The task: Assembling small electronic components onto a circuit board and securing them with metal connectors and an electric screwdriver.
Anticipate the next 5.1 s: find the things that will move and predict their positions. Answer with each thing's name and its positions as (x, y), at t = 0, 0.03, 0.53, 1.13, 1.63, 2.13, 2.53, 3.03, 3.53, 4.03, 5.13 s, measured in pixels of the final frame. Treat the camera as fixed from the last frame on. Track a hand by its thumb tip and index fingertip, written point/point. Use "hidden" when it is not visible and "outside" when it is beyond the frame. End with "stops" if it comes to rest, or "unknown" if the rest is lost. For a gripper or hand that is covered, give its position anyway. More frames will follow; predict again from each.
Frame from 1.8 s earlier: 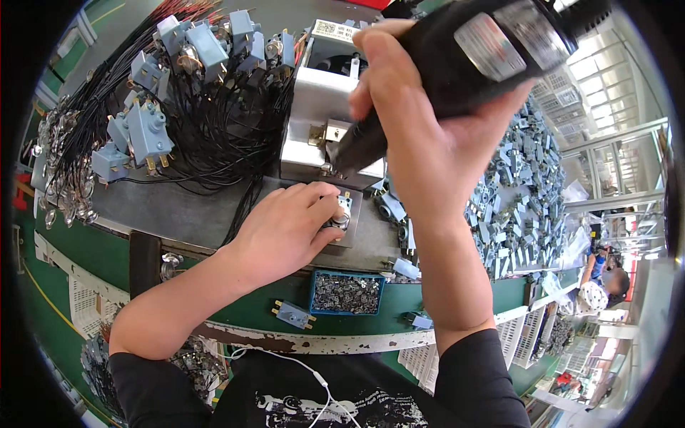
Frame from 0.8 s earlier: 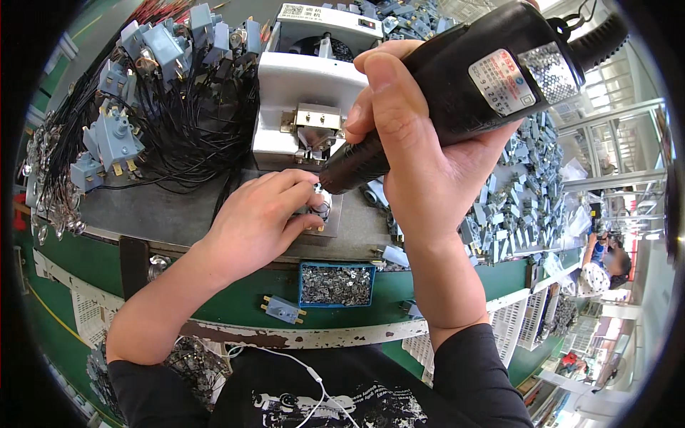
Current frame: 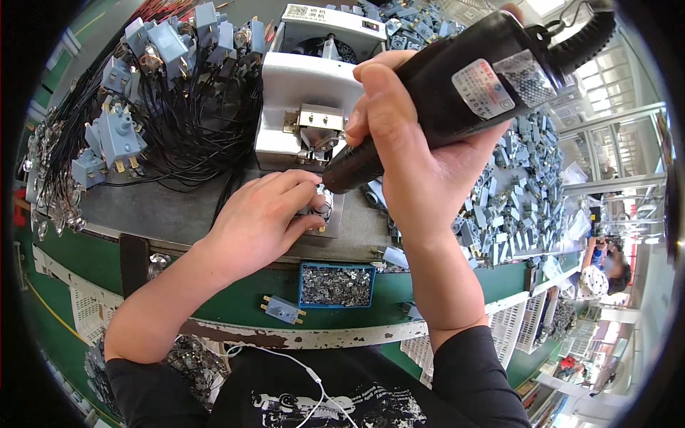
black electric screwdriver: (444, 96) (443, 97) (438, 93) (486, 75) (414, 36) (462, 74) (507, 147) (477, 135) (444, 113) (418, 106) (491, 90)
blue-grey switch housing: (323, 205) (323, 205) (323, 205) (323, 205) (323, 205) (323, 205) (323, 205) (323, 205) (323, 205) (323, 205) (310, 219)
left hand: (315, 223)/(311, 205) (315, 223)/(311, 205) (316, 220)/(311, 201) (313, 299)/(315, 294) (326, 299)/(335, 291) (306, 218)/(307, 216) (313, 221)/(307, 216) (317, 219)/(307, 202) (315, 217)/(311, 190) (310, 222)/(308, 192) (298, 239)/(313, 211)
right hand: (364, 88)/(395, 57) (360, 87)/(394, 57) (333, 98)/(368, 65) (396, 21)/(477, 13) (295, 19)/outside (389, 68)/(465, 25) (459, 125)/(439, 100) (400, 124)/(408, 100) (335, 119)/(391, 86) (338, 135)/(395, 88) (477, 98)/(576, 80)

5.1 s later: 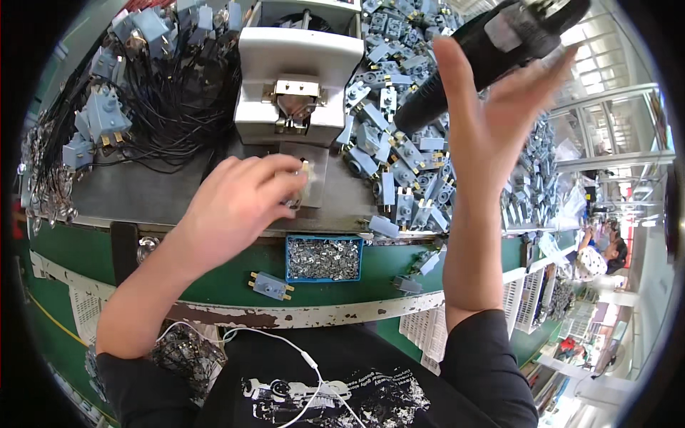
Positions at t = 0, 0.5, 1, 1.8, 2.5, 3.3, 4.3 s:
blue-grey switch housing: (294, 188) (109, 53) hidden hidden hidden hidden hidden
blue-grey switch housing: hidden (415, 149) (313, 170) (307, 171) stops
metal disc with black wire: hidden hidden hidden (283, 266) (322, 190) (287, 198) (321, 167)
left hand: (285, 212)/(298, 181) (122, 46)/(119, 27) (172, 248)/(166, 235) (266, 262)/(277, 250) (288, 219)/(295, 203) (280, 216)/(293, 214) (292, 192)/(302, 175)
right hand: (454, 54)/(558, 40) (417, 154)/(413, 123) (310, 198)/(307, 130) (311, 196)/(317, 142) (337, 208)/(338, 171) (327, 228)/(314, 194) (525, 69)/(557, 57)

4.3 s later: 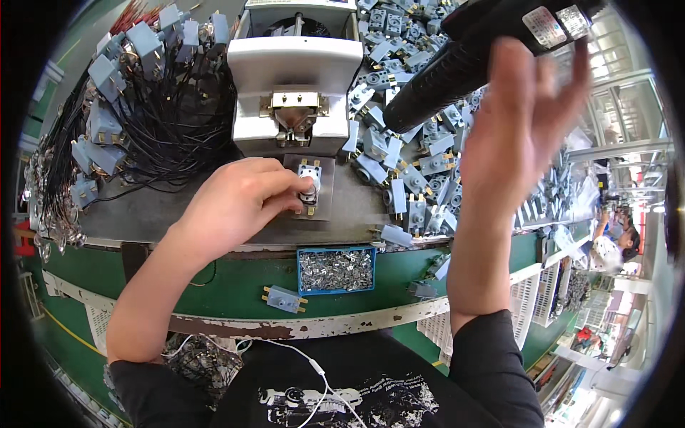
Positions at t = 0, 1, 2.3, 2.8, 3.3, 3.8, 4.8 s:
black electric screwdriver: (476, 53) (357, 6) (401, 52) (371, 54) (439, 53) outside (484, 89)
left hand: (292, 205)/(301, 186) (304, 205)/(297, 188) (303, 207)/(296, 188) (300, 208)/(294, 187) (316, 285)/(318, 278) (329, 281)/(332, 275) (318, 293)/(326, 284)
right hand: (527, 58)/(559, 41) outside (274, 65)/(331, 16) (268, 82)/(316, 26) (365, 42)/outside outside (408, 70)/(488, 26)

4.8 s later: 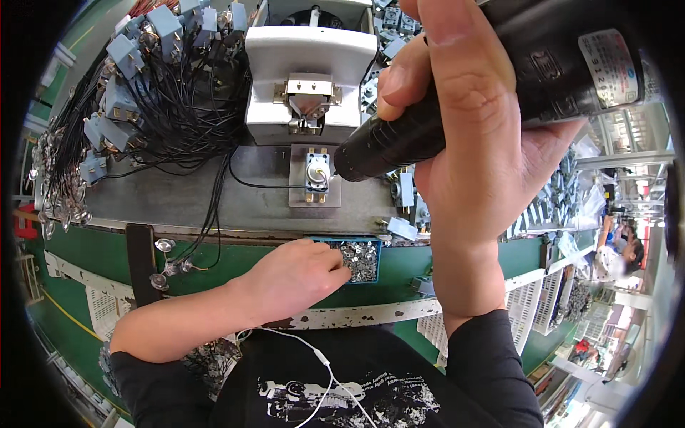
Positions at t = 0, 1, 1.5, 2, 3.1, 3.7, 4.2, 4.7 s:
black electric screwdriver: (498, 86) (482, 103) (452, 113) (423, 106) (444, 10) stops
blue-grey switch housing: hidden hidden hidden hidden (433, 172) (326, 171) (321, 173) (319, 173)
metal disc with black wire: hidden hidden hidden hidden hidden hidden (257, 300) (323, 273)
left hand: (324, 284)/(332, 275) (314, 193)/(310, 173) (319, 192)/(318, 162) (322, 194)/(324, 161) (152, 87)/(151, 62) (184, 270)/(191, 253) (283, 286)/(287, 269) (303, 229)/(321, 218)
right hand: (429, 59)/(503, 25) (389, 62)/(454, 9) (341, 83)/(525, 9) (299, 119)/(364, 7) (438, 176)/(431, 149) (324, 182)/(324, 158) (322, 181)/(324, 154) (325, 282)/(331, 256)

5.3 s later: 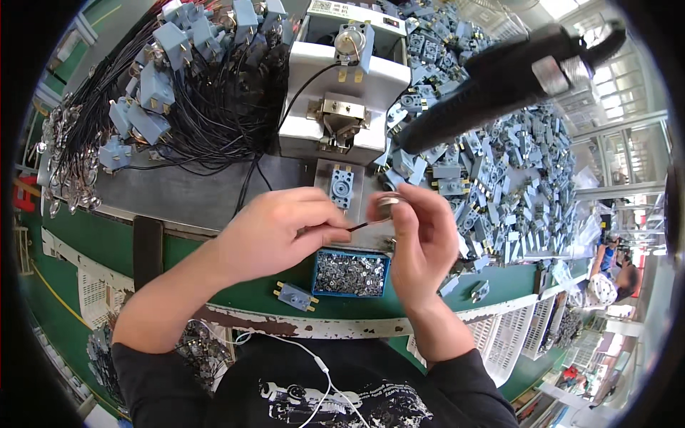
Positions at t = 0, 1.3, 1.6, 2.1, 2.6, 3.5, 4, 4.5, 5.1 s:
black electric screwdriver: (498, 83) (498, 83) (498, 83) (529, 112) (453, 50) (477, 89) (466, 100) (452, 85) (517, 87)
metal disc with black wire: (387, 203) (331, 243) (347, 187) stops
left hand: (331, 236)/(337, 222) (309, 260)/(324, 244) (330, 202)/(334, 185) (328, 201)/(332, 187) (330, 203)/(335, 191) (327, 200)/(331, 190) (326, 200)/(333, 190) (326, 200)/(333, 189) (330, 280)/(338, 272)
right hand: (389, 208)/(393, 186) (342, 253)/(333, 226) (572, 186)/(595, 133) (571, 97)/(593, 71) outside (406, 65)/(409, 55) (405, 71)/(517, 24) (357, 82)/(379, 67) (497, 30)/(502, 4)

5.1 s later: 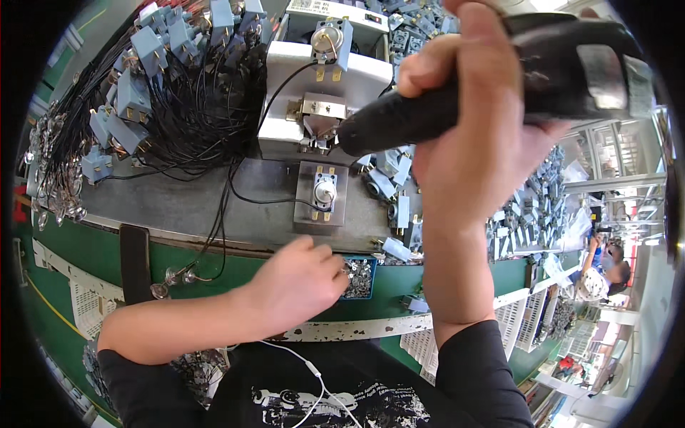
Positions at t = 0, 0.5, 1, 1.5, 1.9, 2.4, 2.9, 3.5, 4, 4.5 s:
black electric screwdriver: (503, 86) (384, 33) (497, 122) (478, 132) (449, 131) (486, 143) (487, 152) (469, 147) (453, 127) (525, 156)
blue-grey switch housing: (324, 193) (324, 193) (324, 193) (324, 193) (324, 193) (324, 193) (324, 193) (324, 193) (319, 204) (315, 215)
metal disc with black wire: (325, 192) (325, 192) (325, 192) (325, 192) (325, 192) (325, 192) (325, 192) (325, 192) (310, 211) (295, 229)
left hand: (317, 285)/(324, 277) (327, 293)/(332, 287) (312, 214)/(311, 208) (319, 214)/(315, 192) (321, 211)/(321, 185) (319, 213)/(318, 193) (320, 215)/(319, 192) unknown
right hand: (481, 26)/outside (290, 1)/outside (361, 98)/(436, 20) (395, 117)/(534, 54) (363, 116)/(502, 44) (402, 123)/(436, 104) (409, 131)/(436, 112) (398, 131)/(427, 109) (327, 131)/(461, 30) (507, 129)/(566, 63)

